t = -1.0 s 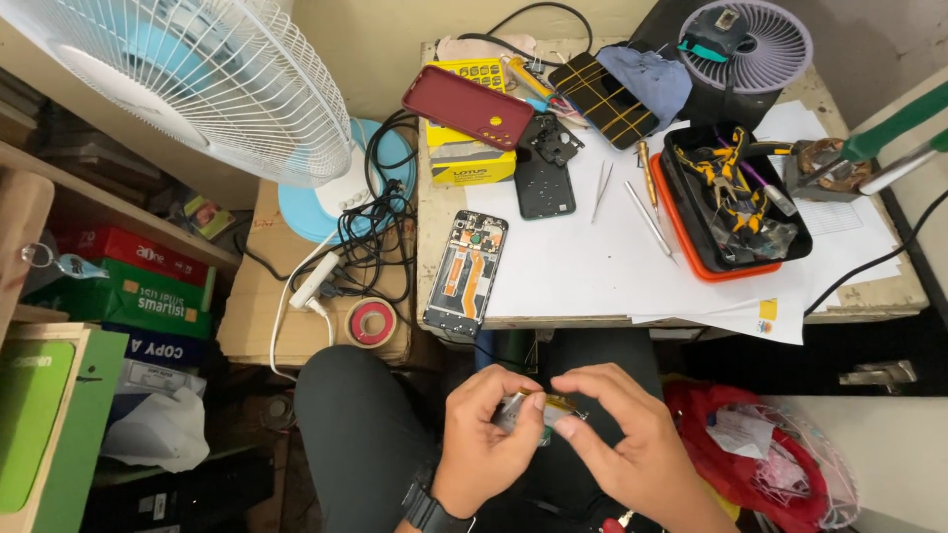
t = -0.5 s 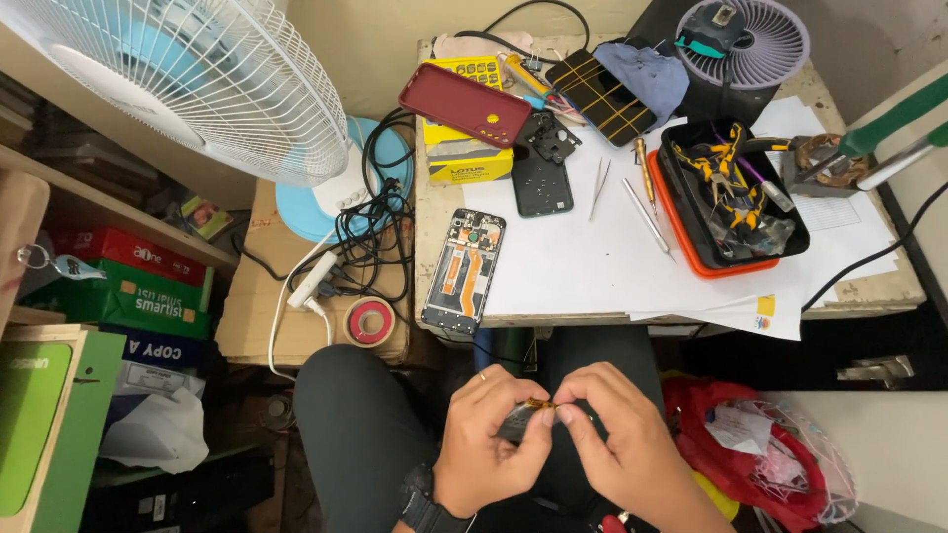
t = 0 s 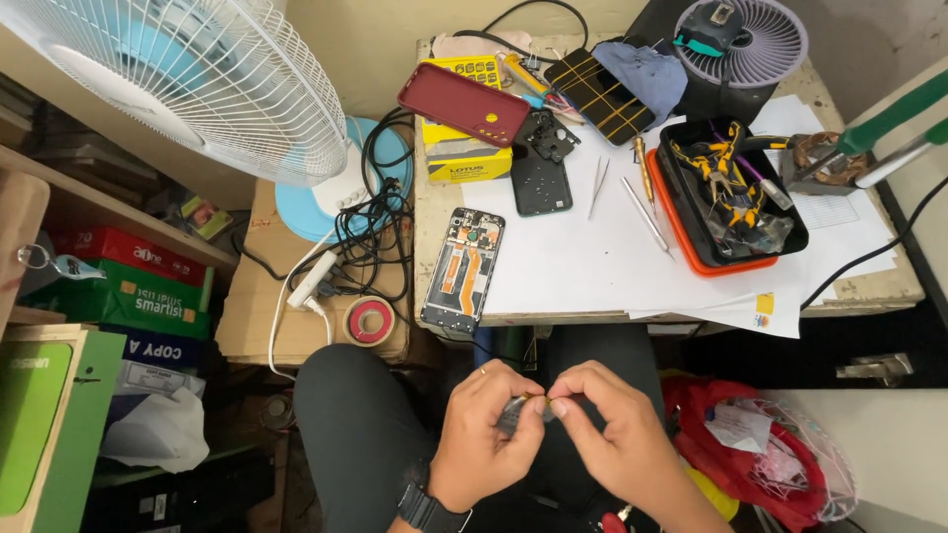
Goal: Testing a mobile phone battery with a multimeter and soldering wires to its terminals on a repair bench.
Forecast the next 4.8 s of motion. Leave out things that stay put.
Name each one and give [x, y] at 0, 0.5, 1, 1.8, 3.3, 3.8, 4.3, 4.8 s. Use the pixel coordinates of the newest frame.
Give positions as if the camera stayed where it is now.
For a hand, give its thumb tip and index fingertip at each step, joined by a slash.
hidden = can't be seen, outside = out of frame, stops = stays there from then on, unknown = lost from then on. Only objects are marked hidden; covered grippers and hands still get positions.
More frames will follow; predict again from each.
silver phone battery with yellow tape: [529, 412] [529, 408] [535, 414] [520, 400] [530, 413] [507, 399] [498, 393] [495, 391]
left hand: [538, 399]/[538, 399] [540, 394]/[536, 397] [528, 398]/[536, 404] [524, 385]/[522, 394] [532, 385]/[534, 388] [507, 372]/[509, 378] [498, 370]/[498, 373] [492, 364]/[494, 368]
right hand: [561, 400]/[554, 402] [565, 397]/[558, 397] [563, 401]/[562, 412] [553, 417]/[555, 358] [558, 387]/[553, 398] [535, 371]/[529, 380] [518, 368]/[521, 373] [516, 366]/[519, 370]

